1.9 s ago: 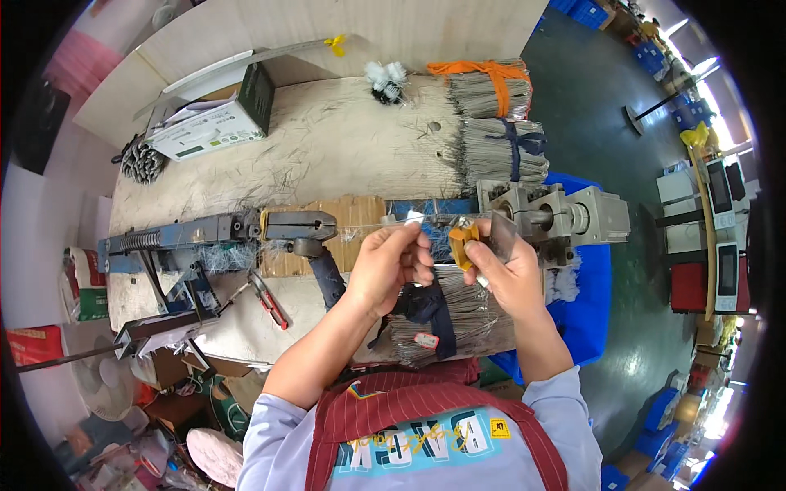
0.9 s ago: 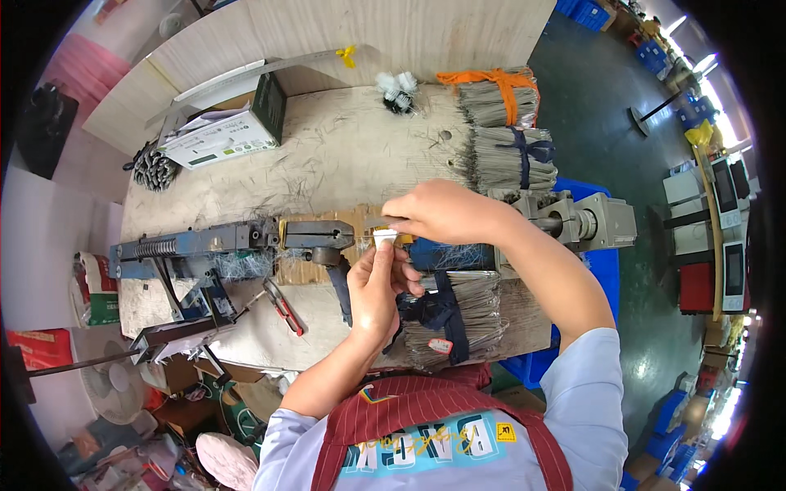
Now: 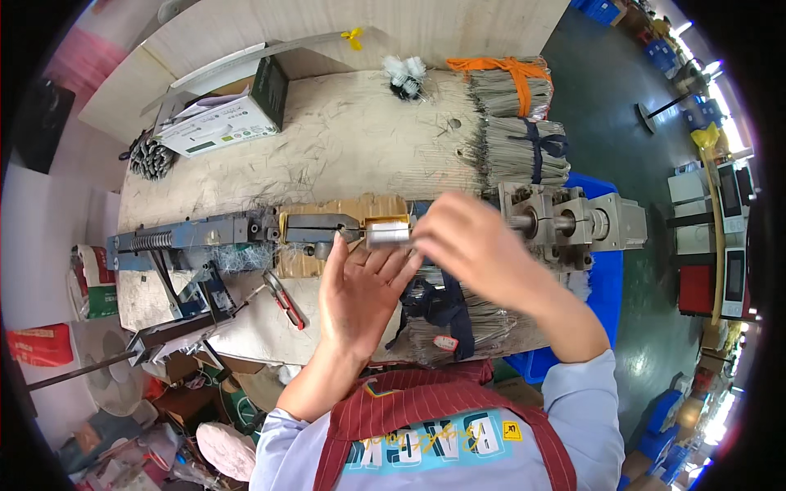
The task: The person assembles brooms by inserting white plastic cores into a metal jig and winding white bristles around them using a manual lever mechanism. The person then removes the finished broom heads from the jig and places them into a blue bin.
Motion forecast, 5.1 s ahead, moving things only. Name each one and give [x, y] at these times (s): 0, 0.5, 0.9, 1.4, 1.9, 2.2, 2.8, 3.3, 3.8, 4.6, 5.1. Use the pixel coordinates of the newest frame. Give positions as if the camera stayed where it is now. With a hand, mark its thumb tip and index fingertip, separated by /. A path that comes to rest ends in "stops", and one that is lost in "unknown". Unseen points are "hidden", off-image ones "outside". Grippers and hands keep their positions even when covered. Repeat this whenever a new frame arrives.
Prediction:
small flat metal comb plate: [404, 211] [415, 210] [422, 235] [428, 260] [405, 294] [381, 290] [395, 283] [412, 275] [280, 267] stops
yellow bristle holder: [386, 221] [386, 221] [382, 236] [400, 248] stops
cloth-wrapped clamp lever: [350, 286] [350, 286] [350, 286] [350, 286] [350, 286] [350, 286] [392, 286] [387, 290] stops
metal bristle feeder lever: [211, 352] [211, 352] [211, 352] [211, 352] [187, 368] [213, 357] [208, 360] [208, 360] [203, 356] [187, 356] [190, 360]
left hand: [336, 235]/[390, 225] [339, 237]/[393, 225] [344, 239]/[393, 230] [402, 302]/[410, 282] [193, 384]/[198, 384] [228, 377]/[224, 382] [314, 351]/[309, 346] [255, 369]/[244, 375] [237, 357]/[231, 359] [216, 372]/[218, 370] [217, 371]/[219, 371]
right hand: [424, 246]/[430, 229] [439, 229]/[437, 210] [422, 258]/[412, 223] [451, 293]/[442, 264] [388, 308]/[399, 285] [369, 309]/[377, 289] [398, 321]/[416, 298] [401, 284]/[394, 257] [292, 266]/[292, 258] [289, 267]/[291, 260] [289, 273]/[291, 263]

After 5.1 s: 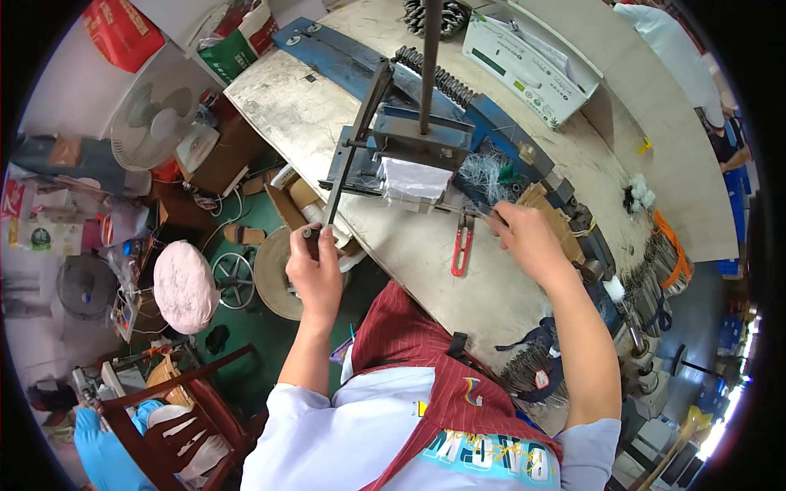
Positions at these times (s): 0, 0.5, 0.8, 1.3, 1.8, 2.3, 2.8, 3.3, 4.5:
white bristle brush head: [614, 290] [614, 290] [614, 290] [614, 290] [614, 290] [614, 290] [614, 290] [614, 290] [579, 242]
small flat metal comb plate: [491, 216] [495, 215] [493, 214] [486, 211] [468, 208] [509, 311] [580, 361] hidden hidden
cloth-wrapped clamp lever: [574, 315] [574, 315] [574, 315] [574, 315] [574, 315] [574, 315] [574, 315] [579, 317] [525, 273]
metal bristle feeder lever: [336, 194] [354, 203] [366, 207] [369, 210] [346, 203] [306, 186] [362, 212] stops
left hand: [326, 228]/[322, 229] [355, 237]/[341, 234] [372, 240]/[356, 236] [364, 240]/[354, 235] [335, 231]/[327, 231] [287, 213]/[283, 217] [350, 236]/[337, 232] [367, 276]/[366, 275] [498, 278]/[496, 267]
right hand: [493, 227]/[499, 222] [494, 226]/[501, 222] [495, 220]/[502, 217] [490, 221]/[497, 219] [483, 219]/[491, 216] [512, 319]/[511, 297] [567, 353]/[571, 341] [550, 334]/[568, 324] [602, 260]/[598, 256]

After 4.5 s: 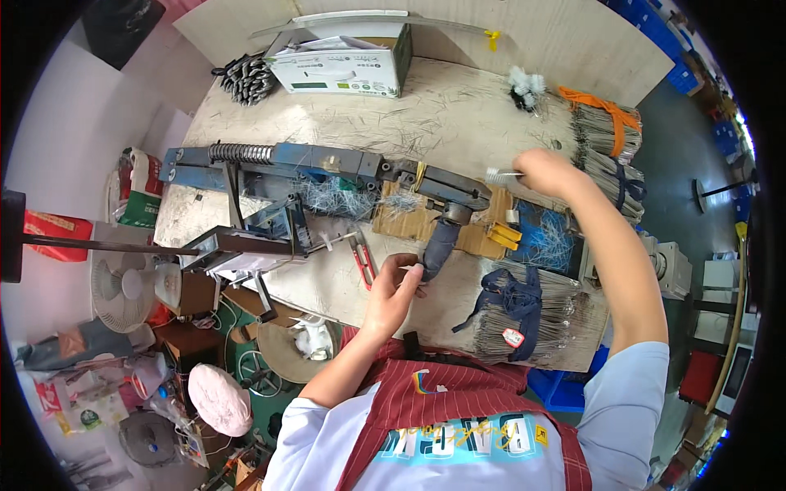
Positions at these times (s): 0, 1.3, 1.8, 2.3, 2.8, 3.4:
white bristle brush head: [496, 176] [410, 257] [374, 242] [390, 230] [393, 242] [401, 249]
long steel ruler: [375, 18] [368, 18] [491, 39] [504, 291] stops
left hand: [417, 268]/[415, 257] [374, 249]/[377, 253] [334, 235]/[343, 233] [345, 231]/[354, 232] [350, 242]/[359, 242] [356, 248]/[363, 247]
right hand: [528, 177]/[523, 175] [424, 37]/[428, 28] [619, 165]/[627, 139] [620, 363]/[635, 326] [611, 356]/[623, 323] [607, 345]/[619, 315]

